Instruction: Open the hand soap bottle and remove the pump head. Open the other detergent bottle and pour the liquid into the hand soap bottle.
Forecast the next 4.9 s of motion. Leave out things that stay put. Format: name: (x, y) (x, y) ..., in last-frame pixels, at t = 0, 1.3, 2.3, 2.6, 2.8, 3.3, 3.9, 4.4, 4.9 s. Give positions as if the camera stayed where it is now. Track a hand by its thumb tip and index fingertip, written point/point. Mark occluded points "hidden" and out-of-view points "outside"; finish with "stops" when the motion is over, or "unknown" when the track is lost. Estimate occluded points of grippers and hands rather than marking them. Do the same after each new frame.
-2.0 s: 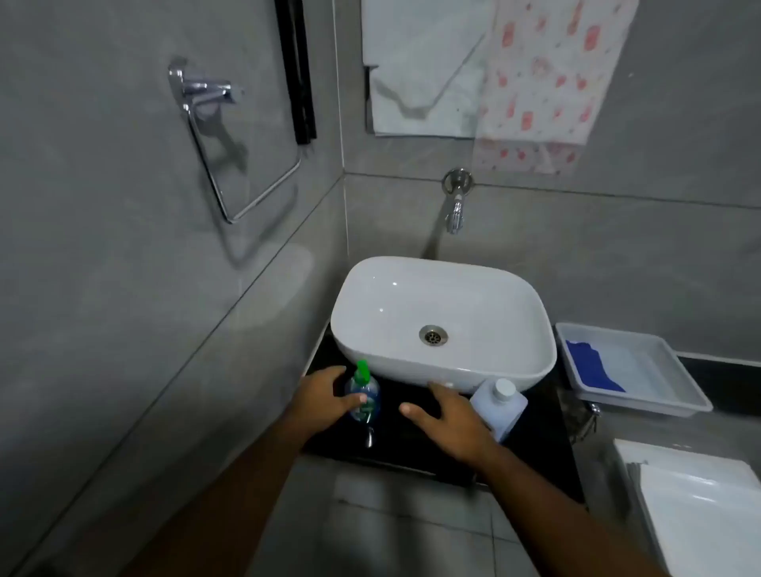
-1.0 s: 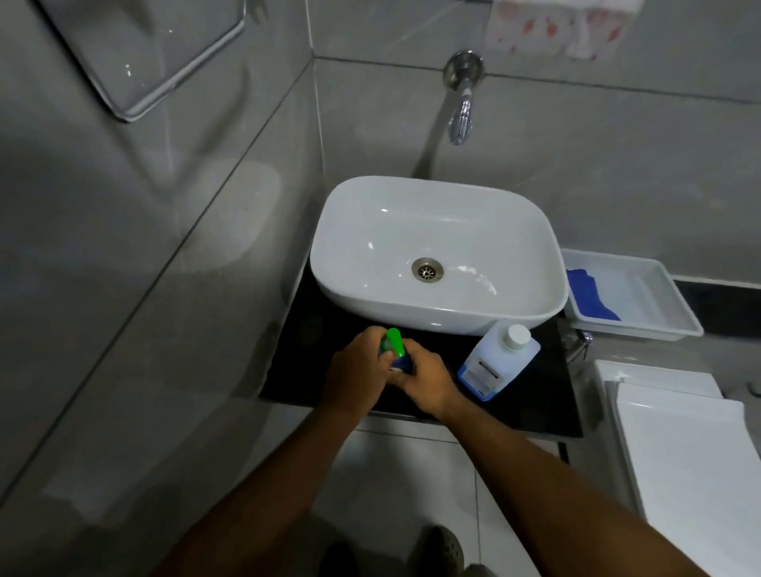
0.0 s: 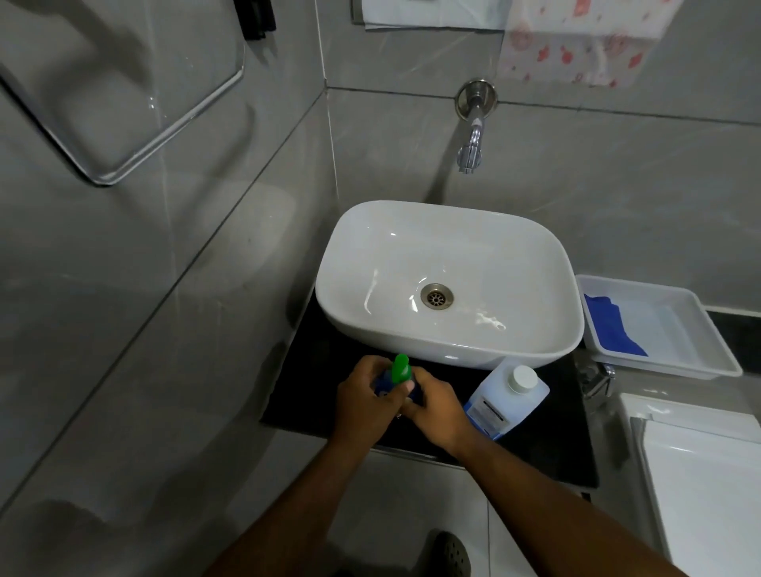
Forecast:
small clear hand soap bottle: (391, 387) (391, 383) (397, 389) (409, 395) stops
green pump head with tube: (400, 371) (402, 366) (397, 318) (428, 377) (432, 369) (423, 349) (324, 304) (328, 358) (332, 368)
left hand: (412, 386)/(397, 365) (410, 381)/(399, 368) (373, 331)/(371, 323) (419, 357)/(417, 349) (411, 364)/(426, 355) (430, 366)/(423, 346) (333, 298)/(328, 306) (347, 359)/(331, 362) (341, 370)/(329, 387)
right hand: (395, 400)/(395, 374) (393, 402)/(395, 375) (387, 404)/(393, 373) (389, 405)/(391, 382) (399, 400)/(400, 384) (391, 402)/(392, 383) (398, 411)/(406, 384) (403, 420)/(415, 389) (458, 455)/(475, 433)

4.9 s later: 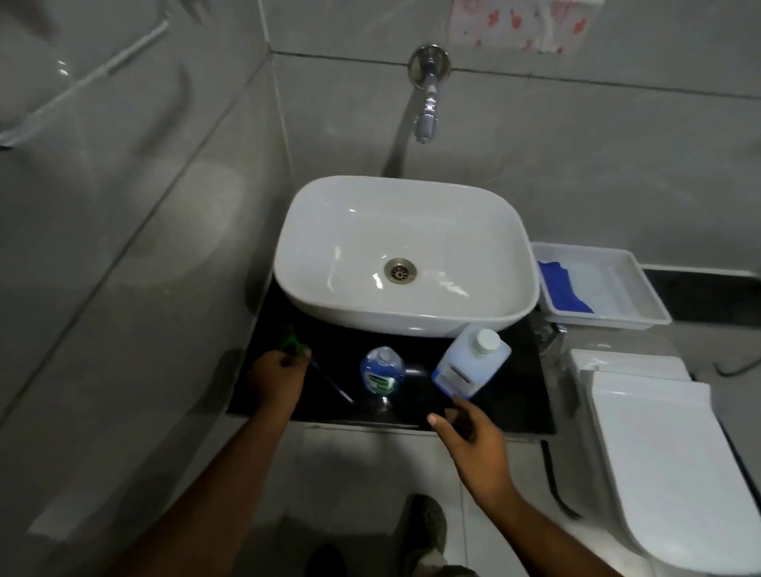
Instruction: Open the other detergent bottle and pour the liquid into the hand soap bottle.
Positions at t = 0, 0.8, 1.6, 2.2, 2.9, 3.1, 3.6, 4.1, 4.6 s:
large translucent detergent bottle: (470, 364) (485, 369) (494, 376) (487, 370) (488, 378) (489, 379) (490, 378) (557, 391) (556, 390)
white screw cap: (486, 340) hidden (502, 354) (498, 353) (496, 357) (495, 358) (498, 348) (487, 368) (492, 364)
left hand: (309, 352)/(298, 370) (493, 350)/(499, 322) (519, 370)/(491, 335) (513, 382)/(484, 320) (509, 375)/(488, 337) (505, 378)/(499, 336) (518, 362)/(499, 339) (495, 380)/(486, 359) (493, 378)/(481, 355)
right hand: (431, 421)/(446, 399) (468, 385)/(491, 346) (474, 394)/(496, 355) (472, 393)/(496, 353) (469, 396)/(496, 357) (470, 397)/(495, 358) (470, 399)/(496, 360) (540, 416)/(572, 379) (539, 415)/(568, 376)

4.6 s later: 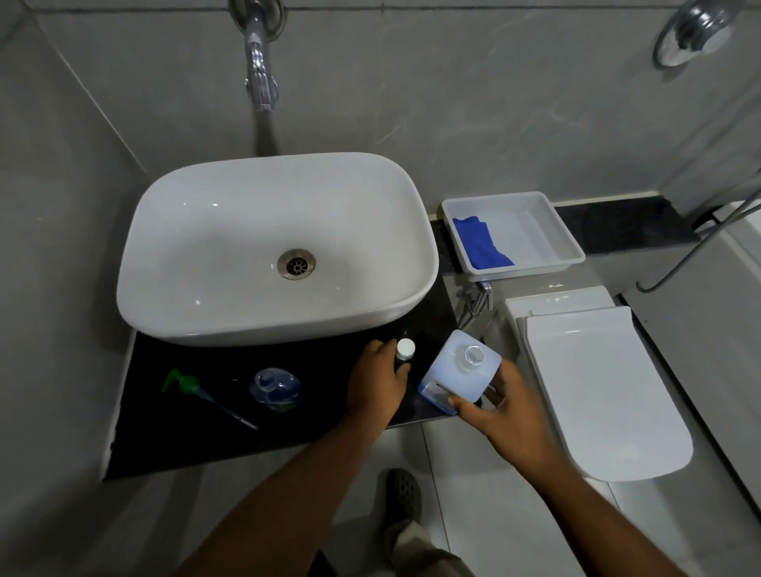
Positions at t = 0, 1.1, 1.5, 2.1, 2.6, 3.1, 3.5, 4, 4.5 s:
large translucent detergent bottle: (459, 374) (325, 388) (323, 385) (319, 382) (319, 377) (317, 374) stops
left hand: (408, 363)/(394, 340) (295, 403)/(276, 371) (295, 405)/(278, 375) stops
right hand: (448, 403)/(471, 354) (326, 426)/(321, 366) (326, 424)/(320, 348) (325, 419)/(314, 335) (328, 413)/(304, 330) (330, 408)/(299, 325) stops

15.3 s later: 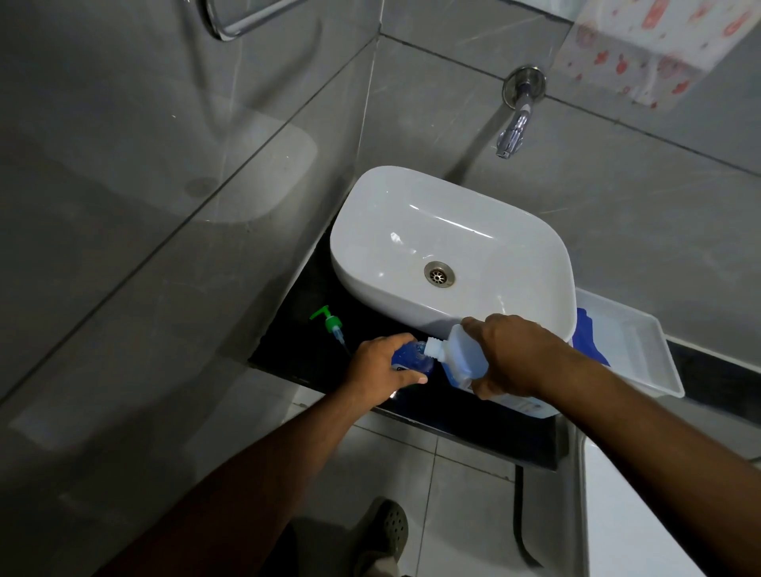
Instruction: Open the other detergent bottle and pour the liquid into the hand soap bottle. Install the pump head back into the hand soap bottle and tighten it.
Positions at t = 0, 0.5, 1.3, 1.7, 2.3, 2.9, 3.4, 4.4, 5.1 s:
green pump head with tube: (333, 324) (333, 324) (333, 324) (333, 324) (333, 324) (333, 324) (333, 324) (334, 323) (419, 285)
large translucent detergent bottle: (470, 359) (470, 358) (469, 360) (470, 361) (511, 400) (551, 402) stops
left hand: (428, 382)/(416, 353) (427, 381)/(418, 351) (427, 381)/(416, 348) (427, 379)/(416, 344) (426, 380)/(416, 344) (423, 384)/(422, 354) (425, 387)/(428, 354) (349, 318)/(324, 323) (430, 290)/(417, 281)
right hand: (476, 392)/(465, 327) (476, 392)/(465, 330) (477, 392)/(465, 329) (474, 392)/(463, 326) (499, 409)/(524, 367) (532, 417)/(570, 395) (484, 438)/(496, 434) (412, 368)/(420, 342) (412, 369)/(420, 340)

